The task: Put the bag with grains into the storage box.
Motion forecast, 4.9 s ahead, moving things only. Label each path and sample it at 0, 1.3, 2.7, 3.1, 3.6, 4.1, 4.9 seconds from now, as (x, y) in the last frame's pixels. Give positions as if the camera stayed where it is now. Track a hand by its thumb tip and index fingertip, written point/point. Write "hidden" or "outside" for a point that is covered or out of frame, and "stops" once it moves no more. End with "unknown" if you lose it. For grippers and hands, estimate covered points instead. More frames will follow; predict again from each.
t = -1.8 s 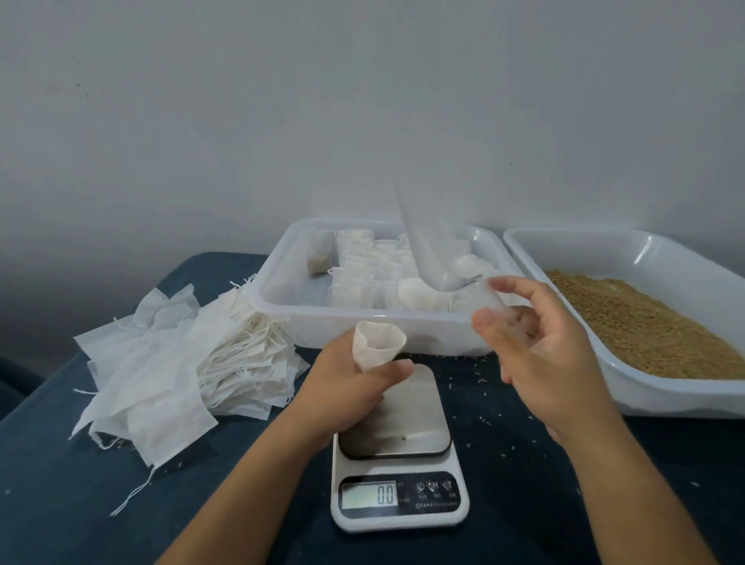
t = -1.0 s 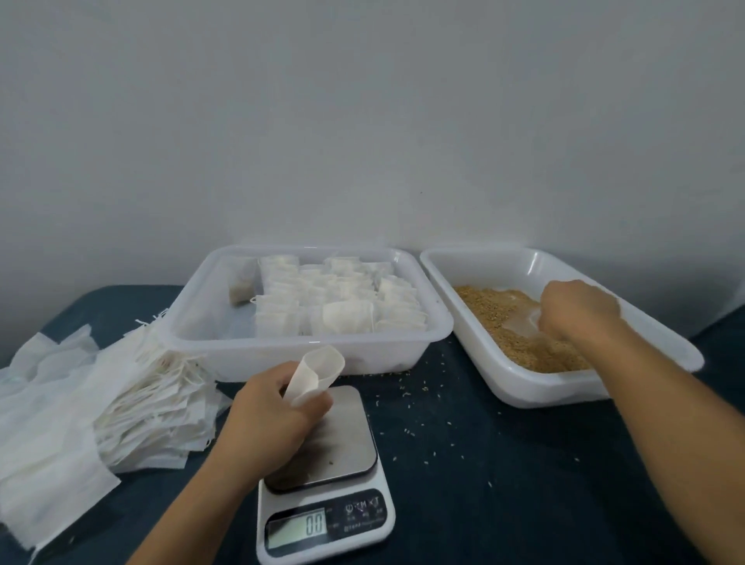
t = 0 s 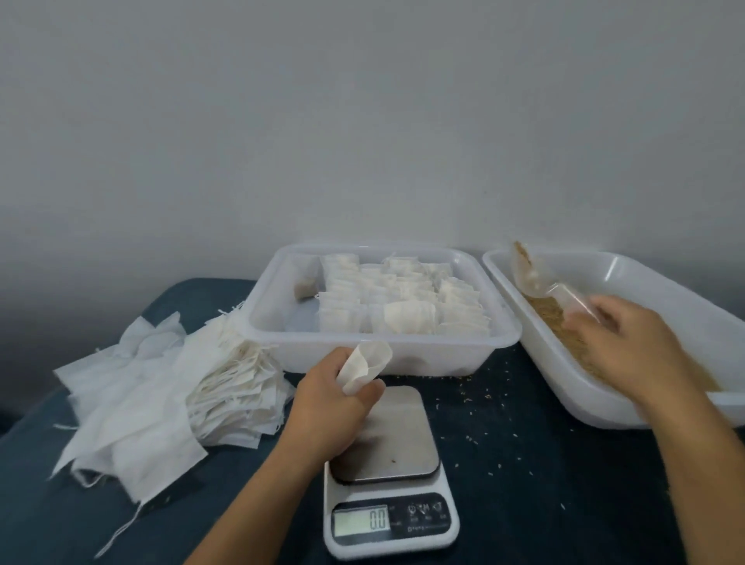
clear plastic scoop: (542, 282) (426, 329) (435, 287) (457, 279) (489, 277) (590, 326) (534, 264)
small white drawstring bag: (362, 368) (362, 369) (396, 372) (403, 372) (395, 373) (393, 368) (367, 360)
left hand: (376, 382)/(371, 370) (368, 380)/(365, 376) (392, 364)/(393, 372) (404, 375)/(414, 362) (413, 400)/(405, 384) (417, 394)/(405, 372) (383, 377)/(372, 358)
right hand: (564, 307)/(558, 313) (482, 352)/(472, 328) (420, 354)/(439, 348) (422, 346)/(442, 352) (496, 309)/(509, 300) (612, 327)/(632, 328) (552, 287)/(555, 281)

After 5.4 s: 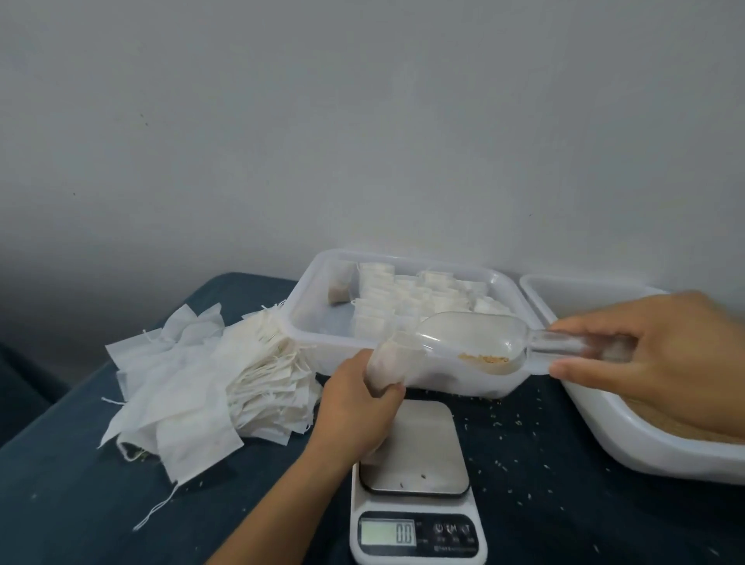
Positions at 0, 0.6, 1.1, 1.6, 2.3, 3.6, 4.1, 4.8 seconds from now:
clear plastic scoop: (495, 344) (487, 333) (484, 297) (486, 283) (488, 297) (518, 305) (517, 302) (522, 299)
small white drawstring bag: (392, 363) (402, 370) (402, 357) (437, 375) (434, 383) (415, 429) stops
left hand: (399, 381)/(394, 367) (403, 386)/(398, 382) (419, 374)/(407, 363) (428, 373)/(442, 377) (414, 361)/(407, 387) (353, 334)/(340, 369) (355, 338)/(342, 376) (413, 389)/(418, 376)
right hand: (559, 370)/(539, 316) (530, 337)/(510, 302) (499, 356)/(515, 352) (454, 369)/(487, 382) (458, 362)/(489, 380) (497, 357)/(506, 367) (499, 357)/(508, 358) (507, 356)/(516, 350)

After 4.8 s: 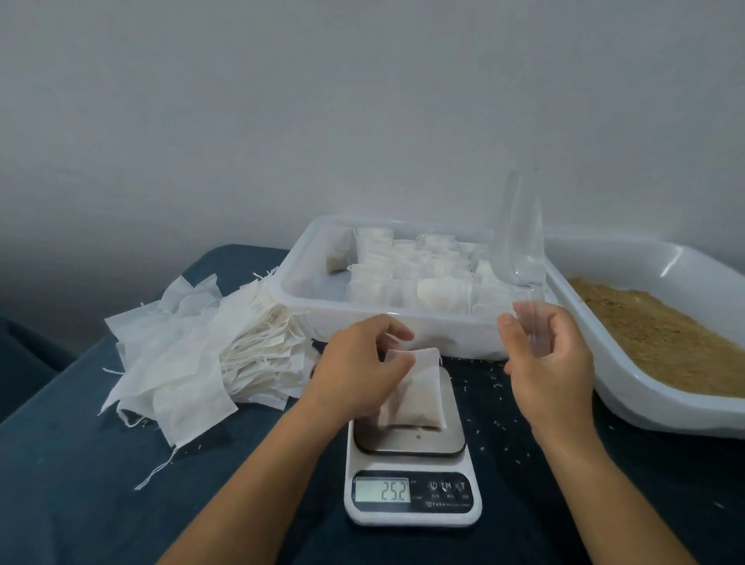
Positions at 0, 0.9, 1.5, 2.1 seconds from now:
clear plastic scoop: (520, 254) (532, 243) (461, 284) (377, 338)
small white drawstring bag: (412, 390) (341, 254) (337, 257) (336, 261)
left hand: (407, 352)/(413, 338) (326, 227)/(336, 230) (328, 229)/(338, 217) (325, 270)/(317, 272)
right hand: (505, 314)/(514, 308) (512, 305)/(519, 290) (446, 350)/(468, 369) (379, 418)/(378, 428)

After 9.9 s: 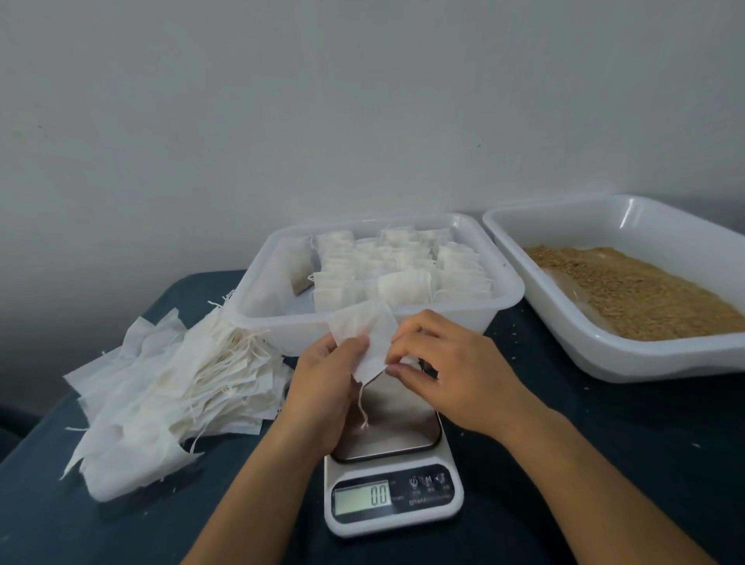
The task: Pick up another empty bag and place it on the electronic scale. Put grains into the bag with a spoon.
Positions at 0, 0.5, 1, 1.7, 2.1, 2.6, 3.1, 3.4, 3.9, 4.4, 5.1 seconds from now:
clear plastic scoop: (575, 298) (575, 298) (575, 298) (575, 298) (575, 298) (575, 298) (575, 298) (575, 298) (575, 298) (571, 286) (608, 276)
small white drawstring bag: (364, 338) (401, 375) (403, 388) (405, 388) (386, 363) (381, 368) (387, 370) (378, 371) (404, 372) (415, 365) (407, 364)
left hand: (364, 333)/(385, 327) (393, 345)/(396, 349) (384, 340)/(387, 353) (403, 356)/(397, 350) (363, 338)/(353, 338) (369, 345)/(351, 346) (395, 369)/(389, 323) (402, 395)/(411, 351) (439, 415)/(434, 406) (450, 395)/(436, 370) (440, 385)/(430, 349)
right hand: (386, 367)/(390, 364) (399, 335)/(399, 353) (392, 353)/(396, 362) (395, 347)/(396, 365) (395, 351)/(411, 374) (390, 376)/(383, 357) (402, 356)/(400, 361) (397, 356)/(392, 364) (413, 344)/(401, 380) (583, 304)/(597, 301) (638, 259)/(637, 256)

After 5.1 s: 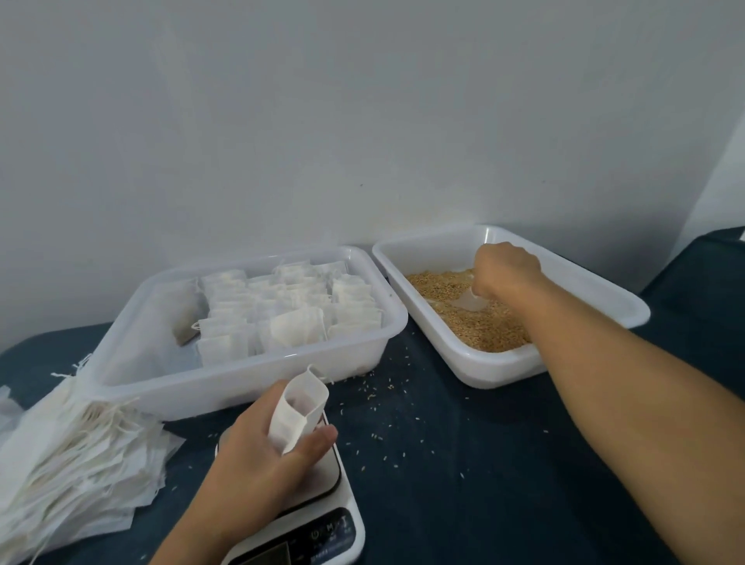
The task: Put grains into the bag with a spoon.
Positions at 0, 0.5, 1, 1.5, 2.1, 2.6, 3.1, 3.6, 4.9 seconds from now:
clear plastic scoop: (473, 298) (432, 286) (421, 257) (301, 322) (268, 380) (255, 387) (253, 382) (256, 376) (227, 326)
small white drawstring bag: (297, 414) (297, 412) (270, 405) (210, 410) (220, 417) (229, 422) (228, 422) (222, 419) (234, 462)
left hand: (329, 430)/(322, 393) (326, 427)/(316, 395) (307, 419)/(298, 397) (237, 418)/(226, 404) (249, 424)/(227, 413) (257, 429)/(239, 417) (253, 427)/(242, 413) (249, 423)/(237, 410) (262, 448)/(288, 426)
right hand: (492, 283)/(490, 280) (430, 287)/(434, 285) (434, 259)/(443, 263) (358, 328)/(353, 305) (320, 373)/(299, 331) (313, 386)/(277, 334) (314, 383)/(277, 330) (322, 376)/(289, 330) (261, 415)/(272, 393)

